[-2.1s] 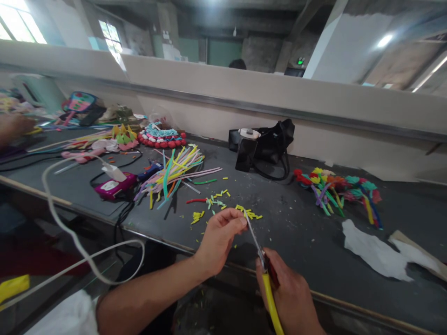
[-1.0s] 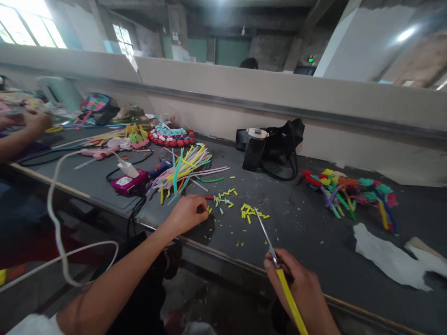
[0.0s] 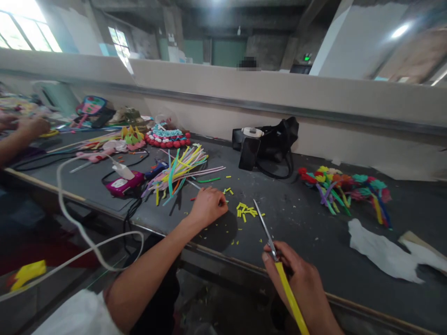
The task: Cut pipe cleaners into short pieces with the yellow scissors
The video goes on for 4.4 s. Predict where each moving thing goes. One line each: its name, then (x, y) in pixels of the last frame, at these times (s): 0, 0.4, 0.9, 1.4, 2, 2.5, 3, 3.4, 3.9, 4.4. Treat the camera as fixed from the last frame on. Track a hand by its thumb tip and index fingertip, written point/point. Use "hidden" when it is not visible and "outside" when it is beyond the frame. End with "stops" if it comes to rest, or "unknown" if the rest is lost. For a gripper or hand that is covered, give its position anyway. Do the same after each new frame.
yellow-handled scissors: (276, 258) (277, 257) (269, 258) (278, 245) (277, 243) (268, 249) (268, 251) (268, 252) (267, 254) (266, 255)
short yellow pipe cleaner piece: hidden hidden hidden (250, 209) (261, 241) (244, 205) (243, 208) stops
left hand: (223, 204)/(223, 205) (207, 205)/(204, 208) (223, 193)/(222, 197) (249, 211)/(247, 214) (265, 246)/(259, 246) (247, 211)/(246, 212) (247, 211)/(247, 213) (247, 212)/(247, 216) stops
right hand: (266, 257)/(264, 253) (268, 256)/(267, 254) (259, 258)/(258, 254) (265, 243)/(267, 234) (268, 238)/(270, 223) (271, 250)/(267, 238) (272, 252)/(268, 239) (273, 255)/(270, 240) (269, 254)/(267, 242) (269, 256)/(265, 242)

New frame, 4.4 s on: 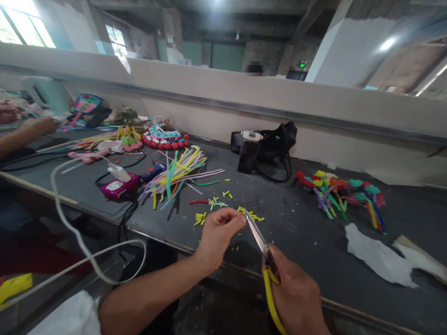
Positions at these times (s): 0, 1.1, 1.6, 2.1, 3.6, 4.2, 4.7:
yellow-handled scissors: (267, 262) (284, 250) (289, 249) (267, 258) (280, 248) (281, 253) (272, 263)
short yellow pipe cleaner piece: (244, 215) (260, 253) (260, 235) (245, 212) (258, 245) (261, 253) (249, 215)
left hand: (248, 218)/(247, 224) (256, 256)/(259, 259) (258, 244)/(258, 241) (247, 218)/(244, 220) (253, 247)/(255, 251) (260, 256)/(258, 258) (250, 222)/(247, 223)
right hand: (270, 262)/(266, 248) (269, 245)/(268, 232) (273, 242)/(275, 231) (268, 259)/(265, 245) (266, 243)/(268, 229) (268, 246)/(266, 232) (268, 257)/(267, 245)

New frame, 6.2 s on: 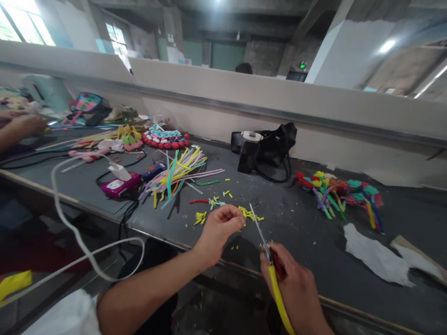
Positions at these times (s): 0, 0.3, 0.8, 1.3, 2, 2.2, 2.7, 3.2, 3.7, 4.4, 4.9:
yellow-handled scissors: (270, 261) (272, 258) (275, 257) (273, 249) (271, 241) (278, 236) (282, 234) (286, 233) (269, 255) (272, 263) (271, 264)
short yellow pipe cleaner piece: hidden hidden hidden hidden (238, 193) (254, 217) (264, 237) (266, 239) (248, 209) (252, 216) (251, 217)
left hand: (246, 222)/(243, 222) (220, 213)/(221, 214) (212, 203)/(212, 205) (227, 194)/(231, 191) (238, 194)/(238, 200) (255, 220)/(252, 223) (270, 241)/(264, 240) (272, 246)/(264, 246) (252, 218)/(248, 217) (257, 224)/(253, 222) (256, 226)/(253, 224)
right hand: (264, 257)/(262, 252) (264, 256)/(264, 250) (266, 255)/(266, 249) (265, 248)/(265, 242) (261, 240)/(260, 234) (265, 233)/(270, 220) (269, 231)/(275, 215) (269, 230)/(275, 216) (262, 251)/(264, 238) (268, 261)/(265, 251) (271, 264)/(265, 252)

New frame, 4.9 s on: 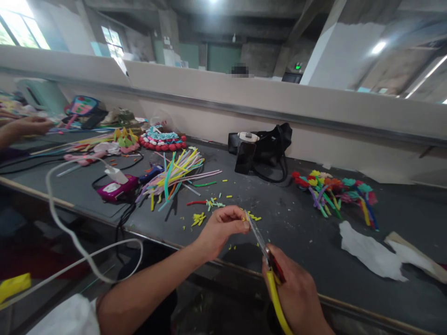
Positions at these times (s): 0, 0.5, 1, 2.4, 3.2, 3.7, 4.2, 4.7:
yellow-handled scissors: (268, 263) (263, 257) (279, 245) (262, 257) (265, 258) (262, 253) (260, 249) (259, 246)
short yellow pipe cleaner piece: (247, 217) (245, 215) (253, 231) (244, 215) (246, 220) (245, 220) (244, 218) (249, 223)
left hand: (252, 226)/(249, 224) (250, 225)/(246, 225) (257, 241)/(253, 238) (247, 221)/(247, 224) (251, 227)/(249, 227) (250, 224)/(247, 226) (248, 221)/(245, 223) (253, 226)/(249, 227)
right hand: (268, 263)/(262, 252) (264, 256)/(258, 246) (266, 239)/(267, 227) (257, 253)/(259, 239) (265, 257)/(260, 246) (263, 251)/(258, 241) (263, 251)/(255, 241) (259, 246)/(253, 235)

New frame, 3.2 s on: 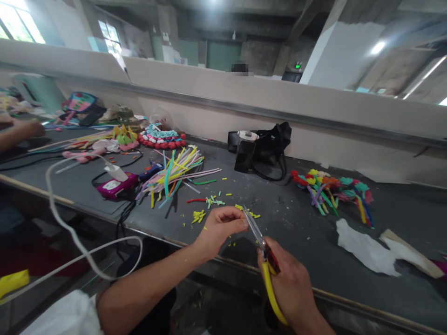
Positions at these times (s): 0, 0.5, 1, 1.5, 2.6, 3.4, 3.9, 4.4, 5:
yellow-handled scissors: (264, 254) (261, 249) (259, 245) (258, 242) (277, 227) (259, 257) (259, 257) (259, 257) (258, 245)
short yellow pipe cleaner piece: (246, 217) (244, 217) (244, 215) (249, 220) (256, 233) (244, 211) stops
left hand: (250, 223)/(248, 224) (250, 221)/(247, 223) (248, 218)/(245, 220) (253, 223)/(249, 224) (254, 237)/(255, 240) (246, 218)/(242, 220) (247, 220)/(242, 221) (246, 221)/(241, 221) (242, 219)/(239, 220)
right hand: (263, 253)/(259, 243) (262, 248)/(257, 238) (261, 248)/(254, 238) (258, 242)/(252, 232) (260, 227)/(266, 214) (252, 254)/(252, 241) (251, 253)/(251, 245) (253, 252)/(250, 247) (247, 242)/(251, 232)

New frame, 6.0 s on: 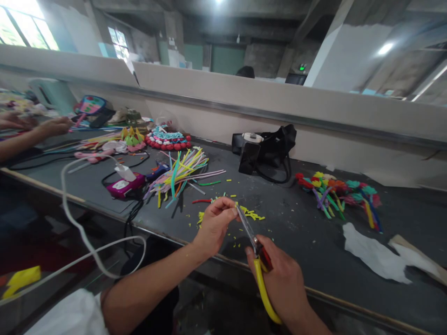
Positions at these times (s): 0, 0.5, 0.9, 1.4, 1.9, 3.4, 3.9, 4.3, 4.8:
yellow-handled scissors: (256, 254) (257, 256) (257, 258) (259, 256) (259, 255) (262, 254) (279, 241) (279, 239) (264, 262)
short yellow pipe cleaner piece: (237, 206) (239, 206) (240, 206) (241, 209) (241, 211) (243, 213) (259, 240) (257, 237) (247, 216)
left hand: (239, 210)/(235, 212) (241, 211)/(238, 213) (242, 212)/(240, 214) (243, 214)/(241, 216) (244, 215)/(241, 218) (245, 217)/(242, 220) (262, 245)/(257, 248) (260, 242)/(257, 245) (250, 221)/(247, 222)
right hand: (251, 250)/(252, 244) (253, 251)/(252, 243) (253, 253)/(250, 248) (251, 252)/(251, 253) (250, 251)/(251, 244) (252, 250)/(253, 251) (266, 234)/(269, 222) (265, 231)/(268, 219) (251, 258)/(254, 252)

